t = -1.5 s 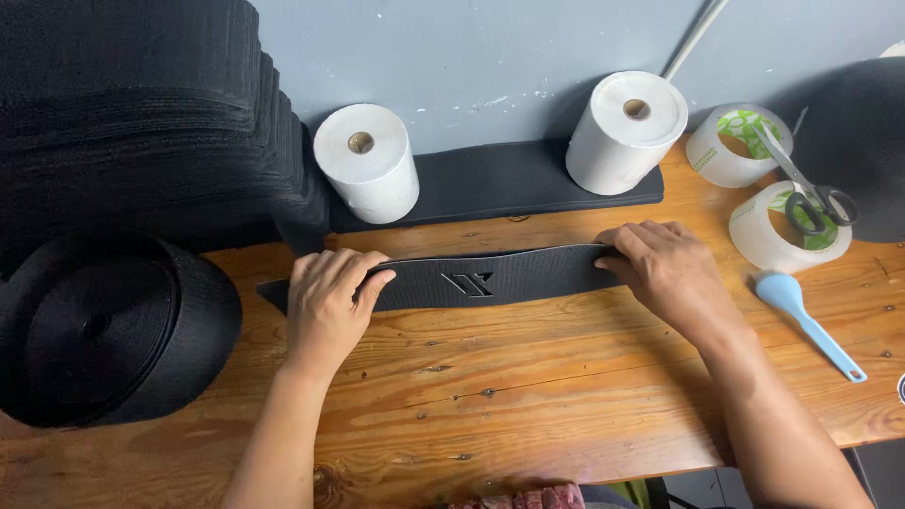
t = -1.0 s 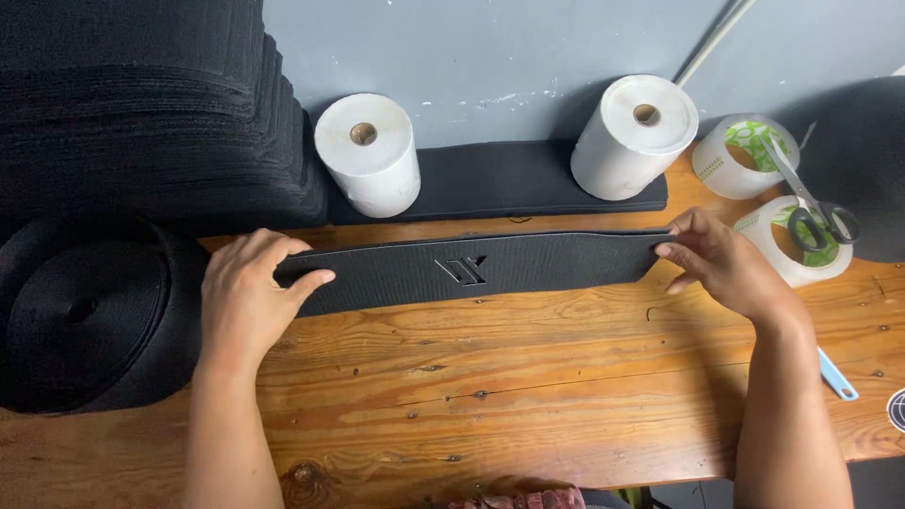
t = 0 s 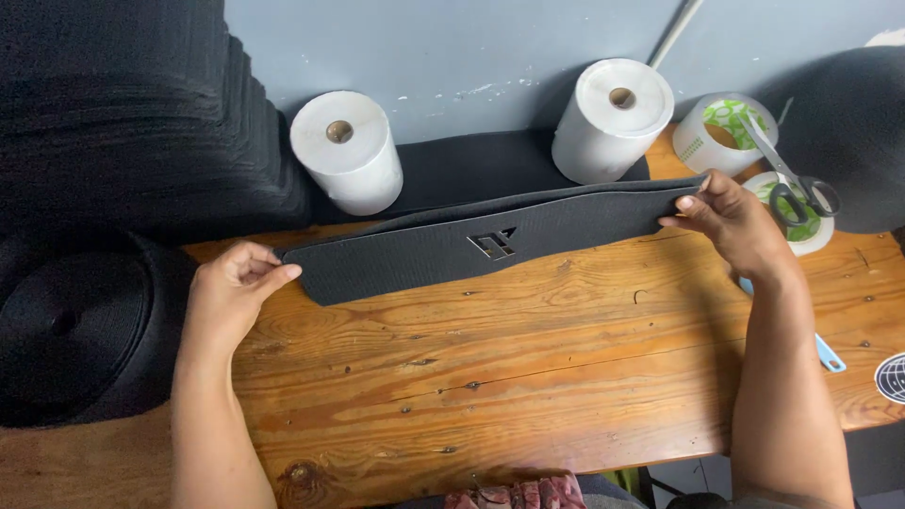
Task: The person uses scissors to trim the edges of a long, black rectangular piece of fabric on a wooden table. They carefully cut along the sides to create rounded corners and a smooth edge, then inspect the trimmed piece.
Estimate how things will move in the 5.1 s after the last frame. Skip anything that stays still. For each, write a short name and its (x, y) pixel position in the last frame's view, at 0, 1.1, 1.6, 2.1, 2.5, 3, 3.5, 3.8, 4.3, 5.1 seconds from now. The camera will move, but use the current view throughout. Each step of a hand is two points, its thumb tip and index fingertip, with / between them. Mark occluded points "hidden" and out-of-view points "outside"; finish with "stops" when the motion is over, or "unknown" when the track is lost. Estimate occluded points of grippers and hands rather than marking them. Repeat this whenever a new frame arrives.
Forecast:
long black fabric strip with logo: (491, 242) (481, 240) (482, 243) (479, 243) (457, 258) (455, 286) (439, 338) (390, 331) (383, 331) (510, 229)
left hand: (295, 269)/(280, 270) (284, 263)/(275, 272) (287, 266)/(273, 267) (279, 263)/(265, 273) (255, 300)/(247, 315) (258, 304)/(243, 293) (542, 252)/(537, 238) (546, 256)/(521, 273) (554, 261)/(538, 254) (329, 261)/(316, 247)
right hand: (681, 202)/(695, 210) (671, 201)/(674, 212) (673, 202)/(687, 211) (671, 200)/(680, 211) (651, 212)/(670, 225) (640, 233)/(650, 245) (587, 260)/(588, 265) (584, 262)/(587, 270) (582, 264)/(587, 269) (712, 186)/(720, 191)

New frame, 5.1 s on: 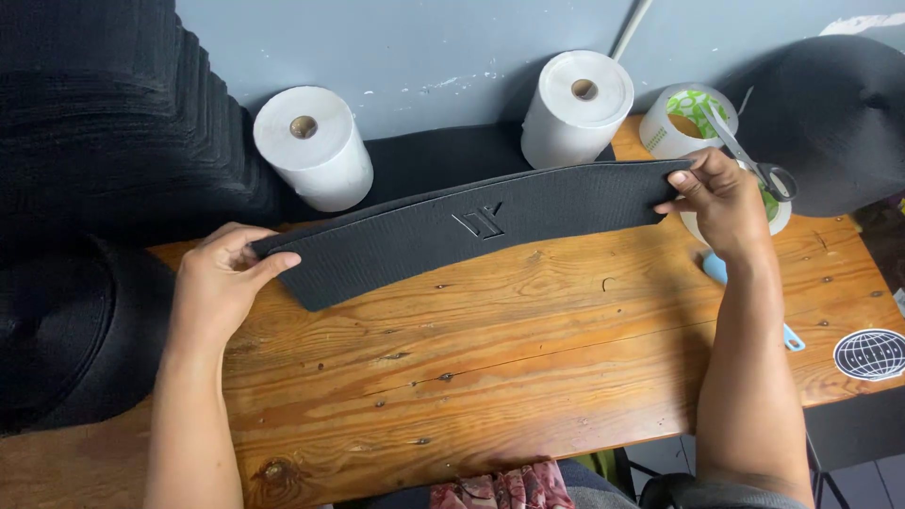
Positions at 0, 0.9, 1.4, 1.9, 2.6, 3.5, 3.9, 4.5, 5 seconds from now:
long black fabric strip with logo: (478, 221) (456, 234) (437, 236) (433, 240) (422, 312) (395, 371) (392, 371) (386, 368) (390, 364)
left hand: (296, 257)/(282, 243) (261, 257)/(246, 279) (236, 252)/(222, 276) (235, 253)/(224, 274) (254, 306)/(224, 289) (495, 263)/(452, 289) (493, 259)/(454, 288) (473, 267)/(438, 284) (474, 273)/(442, 285)
right hand: (674, 174)/(682, 179) (646, 195)/(651, 197) (628, 202)/(632, 207) (623, 205)/(642, 221) (589, 240)/(612, 249) (504, 279)/(510, 285) (505, 281)/(506, 285) (540, 253)/(533, 255) (547, 239)/(549, 233)

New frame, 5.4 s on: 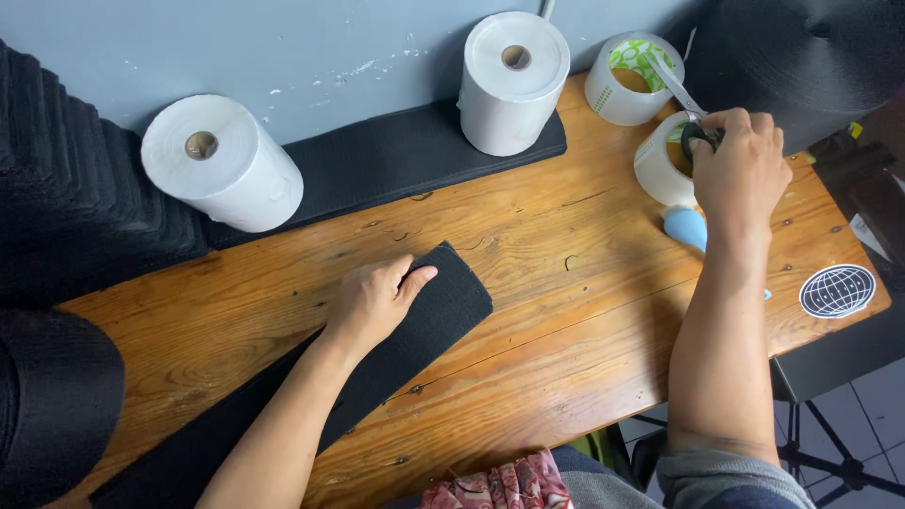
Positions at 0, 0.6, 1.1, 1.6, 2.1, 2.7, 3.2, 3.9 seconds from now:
long black fabric strip with logo: (351, 396) (341, 399) (335, 385) (319, 381) (323, 379) stops
black-handled scissors: (696, 113) (738, 89) (488, 225) (480, 226) (475, 253) (509, 215) (502, 259) (460, 256)
left hand: (430, 273)/(400, 288) (422, 271)/(390, 290) (411, 257)/(383, 289) (390, 246)/(359, 282) (392, 247)/(361, 281) (395, 251)/(360, 277) (396, 253)/(359, 279) (407, 255)/(372, 285)
right hand: (703, 148)/(710, 125) (742, 126)/(754, 100) (509, 252)/(505, 220) (493, 268)/(490, 234) (492, 307)/(502, 256) (544, 261)/(525, 239) (528, 292)/(527, 272) (477, 310)/(487, 266)

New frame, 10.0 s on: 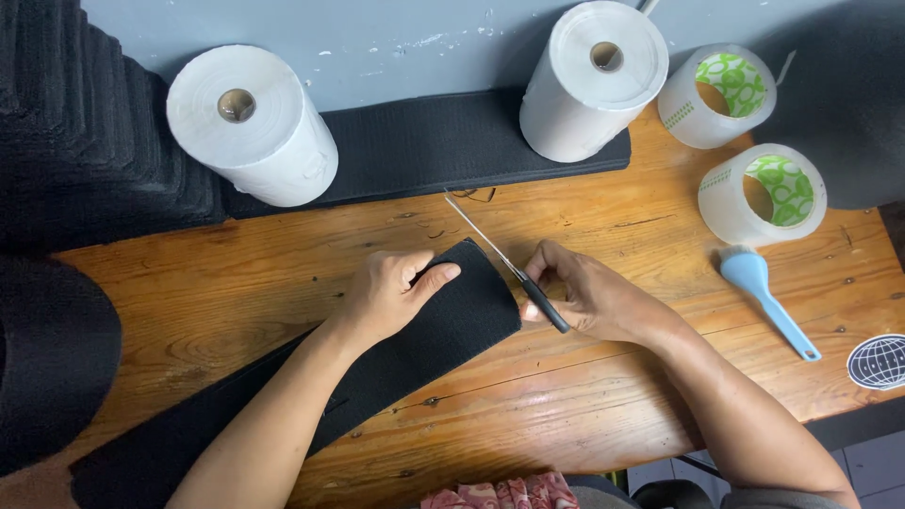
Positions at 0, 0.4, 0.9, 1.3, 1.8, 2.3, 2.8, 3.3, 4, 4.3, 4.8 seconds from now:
right hand: (515, 315)/(530, 286) (506, 331)/(529, 286) (502, 333)/(525, 280) (504, 336)/(528, 285) (507, 337)/(531, 290) (512, 342)/(536, 294) (515, 341)/(539, 294) (518, 342)/(542, 298) stops

